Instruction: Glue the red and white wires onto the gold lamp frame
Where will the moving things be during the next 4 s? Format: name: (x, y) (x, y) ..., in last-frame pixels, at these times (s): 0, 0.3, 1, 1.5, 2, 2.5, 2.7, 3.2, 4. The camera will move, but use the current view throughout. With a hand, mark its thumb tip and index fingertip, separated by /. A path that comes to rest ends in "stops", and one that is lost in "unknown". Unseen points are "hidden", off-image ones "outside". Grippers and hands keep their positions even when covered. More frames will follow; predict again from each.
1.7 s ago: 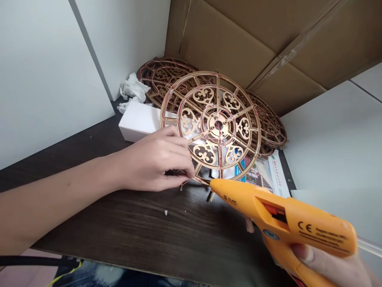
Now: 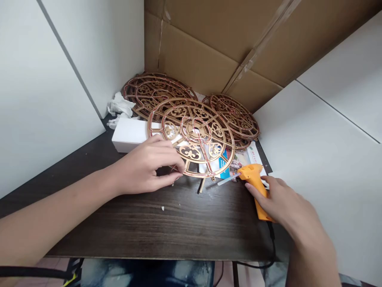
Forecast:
orange hot glue gun: (257, 185) (258, 175) stops
right hand: (251, 182)/(263, 184) (221, 169)/(215, 170) (204, 171)/(202, 178) (200, 171)/(199, 179) (195, 173)/(191, 180) (196, 172)/(194, 178) (194, 172)/(195, 177) (196, 173)/(195, 178) (203, 178)/(199, 174)

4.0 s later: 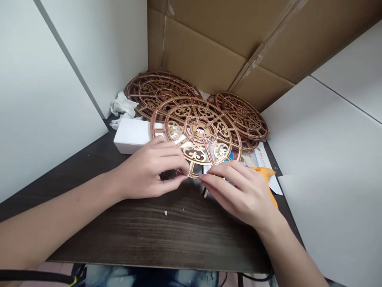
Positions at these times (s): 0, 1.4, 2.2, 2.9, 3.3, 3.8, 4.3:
round gold lamp frame: (199, 132) (202, 129) (205, 129) (205, 132) (207, 130) (208, 131) (210, 129)
red and white wire: (184, 175) (202, 174) (208, 173) (205, 175) (187, 170) (188, 170) (184, 169)
left hand: (186, 173)/(186, 177) (187, 172)/(198, 173) (186, 171)/(202, 171) (186, 172)/(202, 174) (184, 168)/(195, 155) (180, 168)/(191, 169) (171, 159)/(184, 161)
right hand: (208, 182)/(204, 177) (211, 176)/(209, 175) (214, 176)/(214, 172) (212, 178)/(210, 176) (218, 176)/(215, 173) (213, 177)/(212, 175) (210, 182)/(212, 176)

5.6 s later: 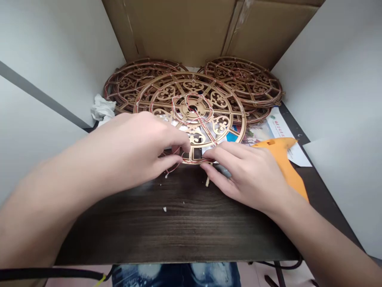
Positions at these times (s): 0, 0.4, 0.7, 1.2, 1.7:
red and white wire: (176, 163) (181, 160) (194, 159) (192, 160) (186, 162)
right hand: (205, 164)/(208, 160) (209, 163)/(209, 161) (208, 162)/(207, 159) (231, 147)/(223, 144) (262, 159)/(282, 169)

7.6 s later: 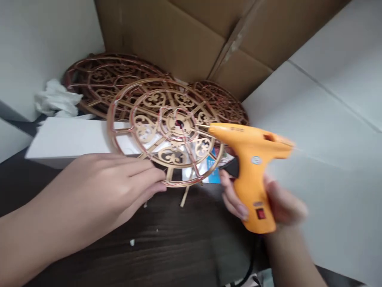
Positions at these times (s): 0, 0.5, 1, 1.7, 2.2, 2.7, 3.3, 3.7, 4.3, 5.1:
orange hot glue gun: (251, 163) (255, 163) (268, 155) (246, 172) stops
round gold lamp frame: hidden hidden (174, 128) (176, 129) (175, 128) (176, 128) (174, 125) (173, 128) (178, 127) (188, 129)
red and white wire: hidden hidden (167, 184) (167, 186) (169, 185) (170, 185) (171, 182) (171, 182) (170, 182) (183, 185)
right hand: (269, 184)/(234, 154) (246, 219)/(234, 176) (257, 159)/(255, 162) (226, 185)/(219, 168) (182, 180)/(180, 189) (181, 178)/(177, 180) (176, 181)/(178, 183) (180, 181)/(175, 182) (188, 195)/(179, 186) (191, 184)/(197, 183)

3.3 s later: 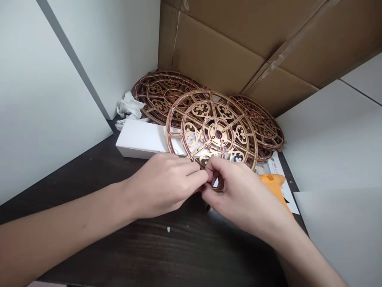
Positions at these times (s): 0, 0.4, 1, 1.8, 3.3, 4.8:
round gold lamp frame: (216, 135) (215, 137) (220, 137) (228, 139) (231, 145) (226, 140)
red and white wire: (208, 184) (208, 184) (207, 183) (217, 189) (212, 196) (209, 189)
left hand: (200, 180)/(196, 185) (205, 182)/(195, 185) (198, 179)/(199, 174) (211, 181)/(209, 189) (205, 190)/(204, 202) (200, 187)/(211, 188)
right hand: (211, 184)/(214, 186) (215, 184)/(211, 185) (222, 199)/(215, 189) (224, 190)/(229, 190) (229, 199)/(219, 194) (224, 191)/(221, 189)

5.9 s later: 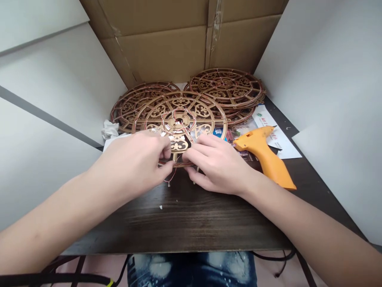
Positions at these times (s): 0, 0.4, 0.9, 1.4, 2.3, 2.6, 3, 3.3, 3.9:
round gold lamp frame: (180, 123) (183, 123) (178, 123) (174, 124) stops
left hand: (169, 161)/(163, 158) (172, 163)/(171, 156) (172, 165)/(168, 161) (171, 165)/(168, 163) (170, 167)/(169, 165) (170, 164)/(169, 164) (167, 162)/(171, 162) (167, 164)/(171, 161) (168, 166)/(170, 164)
right hand: (189, 164)/(190, 165) (189, 166)/(189, 167) (186, 169)/(183, 167) (183, 169)/(180, 166) (185, 168)/(184, 168) (183, 168)/(180, 165) (185, 168)/(178, 165) (184, 169)/(184, 167) (184, 170)/(181, 169)

